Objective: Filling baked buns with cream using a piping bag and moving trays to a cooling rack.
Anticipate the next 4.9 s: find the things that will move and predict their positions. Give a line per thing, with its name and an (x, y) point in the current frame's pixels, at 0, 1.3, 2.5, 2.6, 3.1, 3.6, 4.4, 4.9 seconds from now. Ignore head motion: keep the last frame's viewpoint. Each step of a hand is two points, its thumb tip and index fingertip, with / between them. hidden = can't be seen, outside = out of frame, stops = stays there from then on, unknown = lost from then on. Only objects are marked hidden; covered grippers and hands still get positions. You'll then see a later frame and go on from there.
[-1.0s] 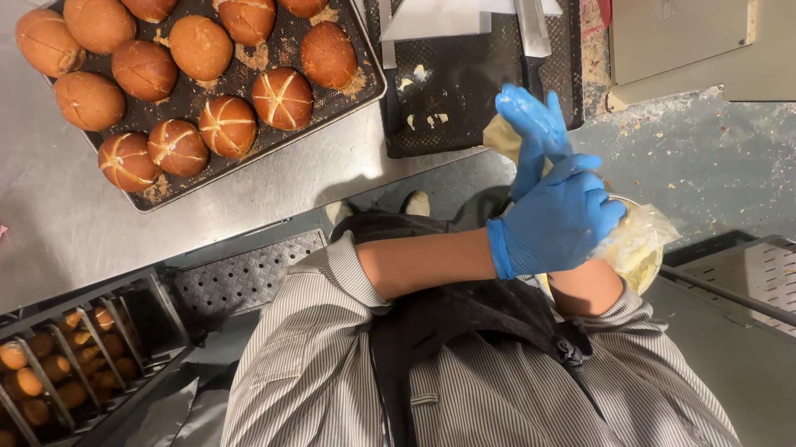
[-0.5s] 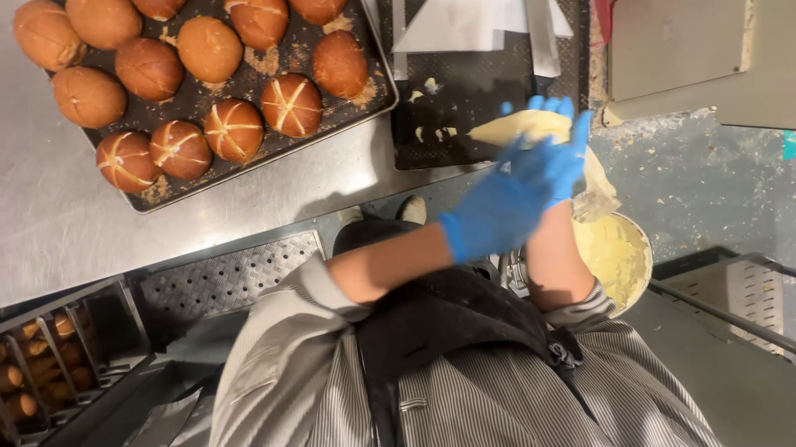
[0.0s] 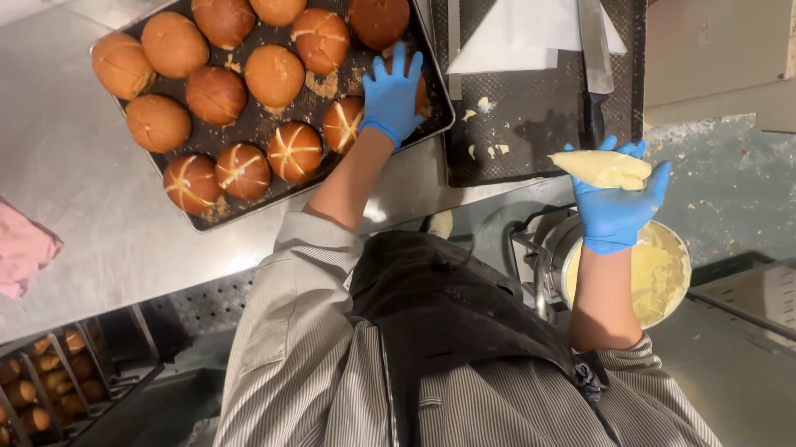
clear piping bag of cream: (618, 171) (579, 178) (475, 177) (473, 175) (482, 178) (487, 187) stops
dark brown scored bun: (404, 84) (408, 195) (418, 177) (419, 176) (422, 182) (422, 184) (422, 189) (418, 190)
left hand: (417, 118)/(415, 54) (416, 225)/(410, 200) (406, 223)/(403, 200) (401, 223)/(402, 202) (400, 198)/(419, 175) (398, 198)/(411, 190) (406, 200)/(421, 177) (401, 200)/(415, 182)
right hand: (667, 163)/(645, 142) (620, 161)/(598, 142) (449, 162)/(442, 176) (450, 161)/(442, 177) (457, 167)/(443, 181) (469, 172)/(455, 188) stops

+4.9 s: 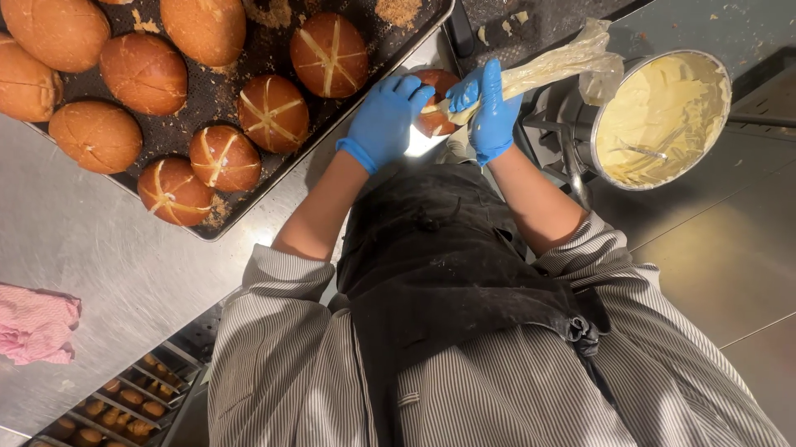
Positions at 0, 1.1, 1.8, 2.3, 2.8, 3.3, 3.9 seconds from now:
clear piping bag of cream: (517, 79) (509, 89) (495, 76) (509, 88) (510, 85) (513, 85) (561, 52)
left hand: (414, 118)/(426, 90) (405, 127)/(420, 99) (413, 149)/(415, 113) (409, 141)/(423, 109) (397, 121)/(415, 87) (402, 129)/(405, 88) (428, 141)/(423, 118)
right hand: (493, 66)/(474, 91) (480, 70)/(464, 94) (466, 62)/(451, 84) (479, 68)/(461, 87) (480, 68)/(464, 90) (484, 67)/(468, 85) (580, 22)/(550, 46)

